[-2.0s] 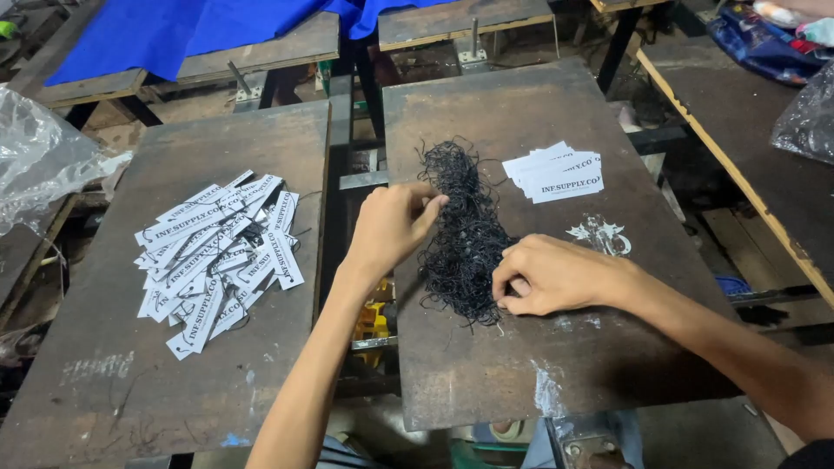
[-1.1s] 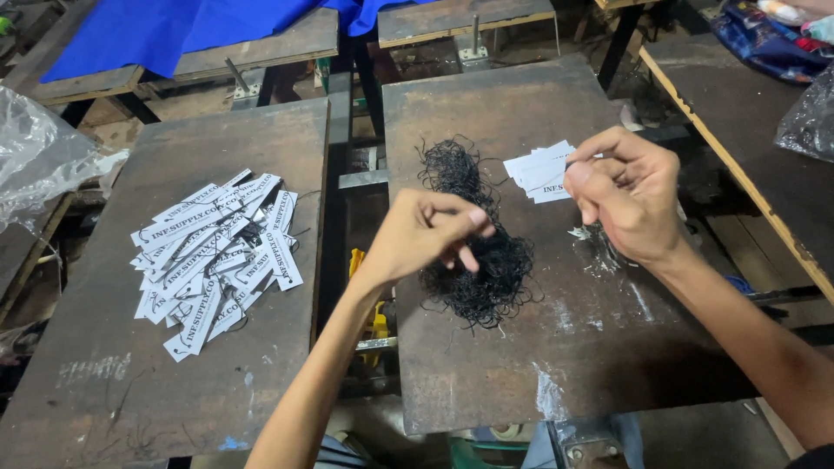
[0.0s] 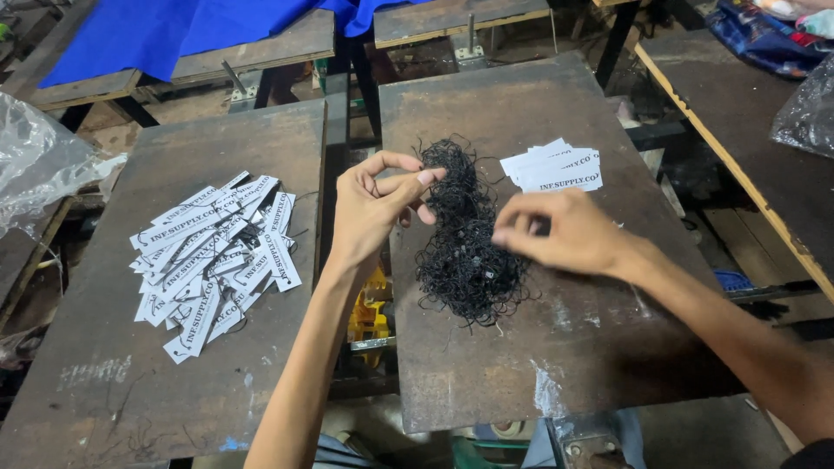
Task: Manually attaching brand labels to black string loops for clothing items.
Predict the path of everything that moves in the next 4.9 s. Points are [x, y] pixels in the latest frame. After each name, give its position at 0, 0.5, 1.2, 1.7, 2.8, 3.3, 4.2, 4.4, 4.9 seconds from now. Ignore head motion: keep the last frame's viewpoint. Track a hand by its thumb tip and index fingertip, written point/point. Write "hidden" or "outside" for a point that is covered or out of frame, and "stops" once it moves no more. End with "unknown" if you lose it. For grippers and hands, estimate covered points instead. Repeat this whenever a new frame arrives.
white INF.SUPPLY.CO label: [564, 182] [566, 186] [562, 186] [531, 222] [525, 227] [523, 226] [513, 220] [510, 221] [495, 195]
black string loop: [443, 173] [442, 177] [453, 191] [490, 226] [487, 230] [485, 225] [496, 199] [506, 183] [491, 180]
left hand: [430, 174]/[422, 167] [432, 179]/[428, 169] [445, 189]/[446, 180] [478, 232]/[488, 222] [482, 232]/[494, 225] [480, 232]/[492, 223] [467, 220]/[476, 218] [464, 216]/[471, 213] [452, 200]/[459, 199]
right hand: [501, 242]/[495, 238] [545, 197]/[542, 184] [544, 189]/[542, 188] [506, 216]/[501, 205] [500, 223]/[493, 213] [498, 228]/[483, 225] [528, 181]/[529, 181] [545, 157]/[550, 157] [541, 179]/[542, 176]

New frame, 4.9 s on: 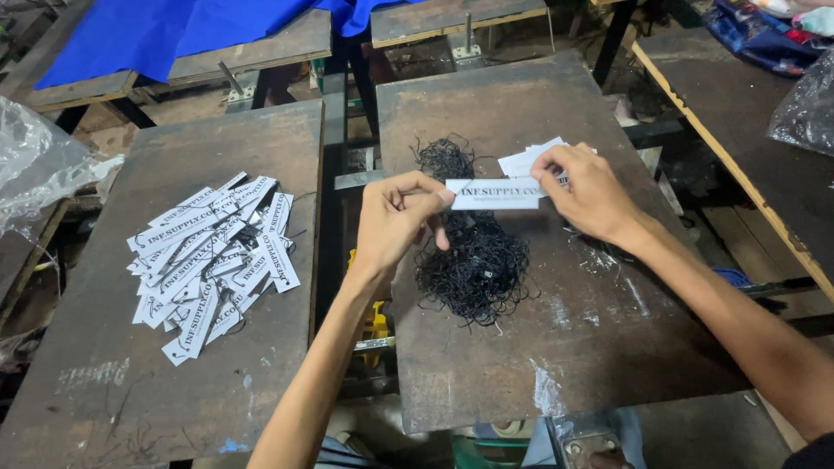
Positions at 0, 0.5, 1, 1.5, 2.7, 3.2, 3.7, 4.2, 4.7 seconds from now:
white INF.SUPPLY.CO label: [493, 194] [474, 198] [481, 199] [455, 162] [461, 176] [304, 145] [182, 189] hidden hidden
black string loop: [489, 179] [487, 177] [499, 170] [454, 183] [453, 178] hidden hidden hidden hidden
left hand: [449, 199]/[456, 198] [436, 198]/[443, 203] [435, 195]/[446, 205] [418, 170]/[425, 181] [419, 172]/[424, 181] [258, 146]/[267, 148] [143, 198]/[137, 204] [112, 217]/[106, 217] [231, 162]/[228, 167]
right hand: [539, 177]/[540, 174] [547, 170]/[548, 166] [563, 151]/[569, 151] [509, 207]/[503, 207] [508, 206]/[507, 203] [513, 196]/[511, 194] [513, 197]/[510, 194] [514, 194]/[513, 194] [515, 205]/[508, 205]

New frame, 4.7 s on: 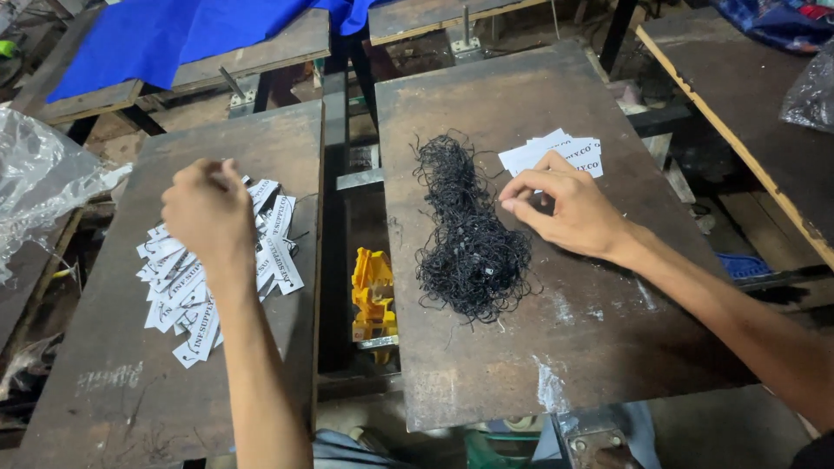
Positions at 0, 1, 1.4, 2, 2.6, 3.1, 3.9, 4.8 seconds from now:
black string loop: hidden hidden [505, 219] [494, 225] [474, 223] [449, 204] [491, 220] [452, 191]
left hand: [231, 168]/[228, 173] [491, 233]/[500, 229] [487, 232]/[496, 225] [490, 234]/[495, 209] [455, 202]/[460, 196] [406, 176]/[411, 176] [481, 230]/[488, 211] [444, 192]/[449, 188]
right hand: [514, 201]/[507, 202] [507, 210]/[501, 215] [508, 207]/[503, 209] [497, 230]/[491, 233] [497, 253]/[497, 254] [502, 230]/[495, 224] [502, 224]/[508, 205] [558, 184]/[554, 169]

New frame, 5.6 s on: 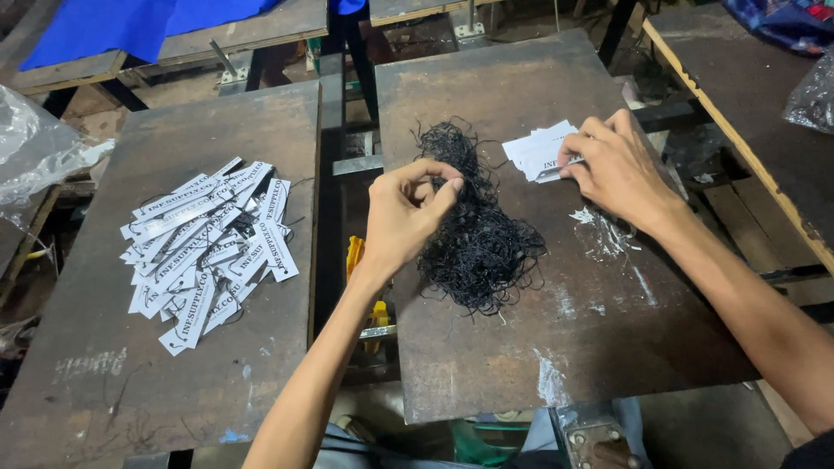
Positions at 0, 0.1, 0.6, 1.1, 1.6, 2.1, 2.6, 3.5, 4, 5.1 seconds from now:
white INF.SUPPLY.CO label: [571, 167] [569, 167] [516, 199] [515, 202] [518, 201] [524, 211] [516, 200] [489, 178] [485, 173] [439, 148]
black string loop: [463, 181] [464, 182] [468, 186] [480, 197] [487, 197] [491, 203] [495, 188] [528, 131] [526, 130] [441, 192]
left hand: [456, 182]/[461, 176] [457, 182]/[461, 178] [462, 188]/[465, 183] [476, 198]/[484, 194] [471, 194]/[485, 194] [478, 207]/[487, 204] [470, 197]/[478, 195] [443, 169]/[447, 184] [436, 165]/[441, 178] [403, 157]/[410, 161]
right hand: [569, 172]/[570, 165] [569, 171]/[566, 168] [518, 201]/[519, 184] [511, 200]/[510, 185] [514, 200]/[509, 187] [502, 208]/[494, 201] [515, 187]/[516, 186] [604, 100]/[607, 107] [603, 101]/[605, 103] [485, 244]/[480, 242]

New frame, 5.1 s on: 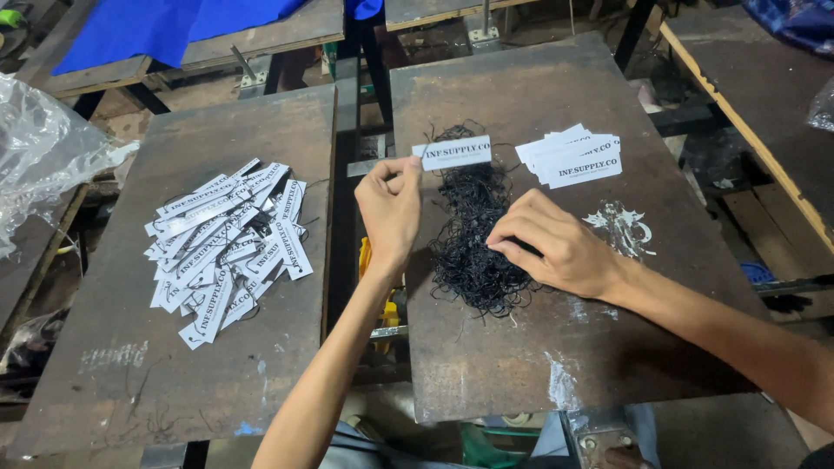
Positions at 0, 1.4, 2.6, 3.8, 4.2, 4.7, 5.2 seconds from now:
white INF.SUPPLY.CO label: [452, 152] [480, 165] [200, 176] [177, 208] stops
black string loop: [453, 195] [486, 161] hidden hidden hidden hidden hidden
left hand: [417, 161]/[423, 165] [434, 165]/[441, 169] [159, 198]/[167, 199] [310, 138]/[315, 136] [402, 154]/[408, 151] [459, 185]/[466, 188] [496, 229]/[500, 224]
right hand: [496, 248]/[491, 245] [530, 189]/[528, 189] [567, 140]/[569, 141] [500, 235]/[491, 230] [509, 233]/[504, 232] [511, 229]/[507, 227] [519, 215]/[512, 209]

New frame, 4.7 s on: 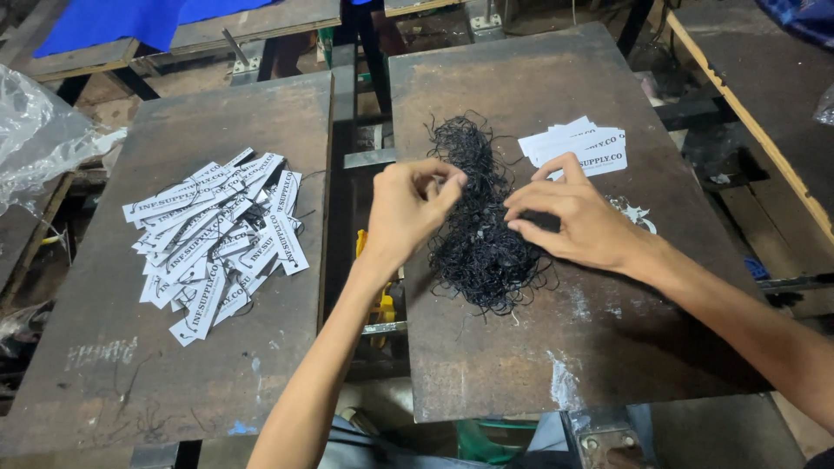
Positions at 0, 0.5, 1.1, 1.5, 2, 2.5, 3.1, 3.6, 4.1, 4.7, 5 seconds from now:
black string loop: hidden [508, 211] [504, 209] [513, 196] [541, 173] [518, 228] [498, 240] [489, 217] [494, 206] [507, 202] [506, 213]
left hand: [462, 179]/[469, 182] [498, 224]/[503, 219] [491, 214]/[498, 212] [481, 213]/[485, 212] [508, 231]/[514, 226] [500, 194]/[505, 195] [476, 197]/[483, 212] [468, 197]/[474, 215] [486, 197]/[495, 212] [492, 198]/[498, 206] [495, 211]/[498, 213]
right hand: [513, 224]/[510, 223] [522, 211]/[515, 204] [518, 210]/[509, 200] [533, 194]/[532, 185] [557, 162]/[552, 156] [522, 231]/[514, 225] [517, 268]/[509, 259] [508, 234]/[506, 230] [509, 225]/[493, 216] [518, 220]/[505, 210] [517, 222]/[511, 219]

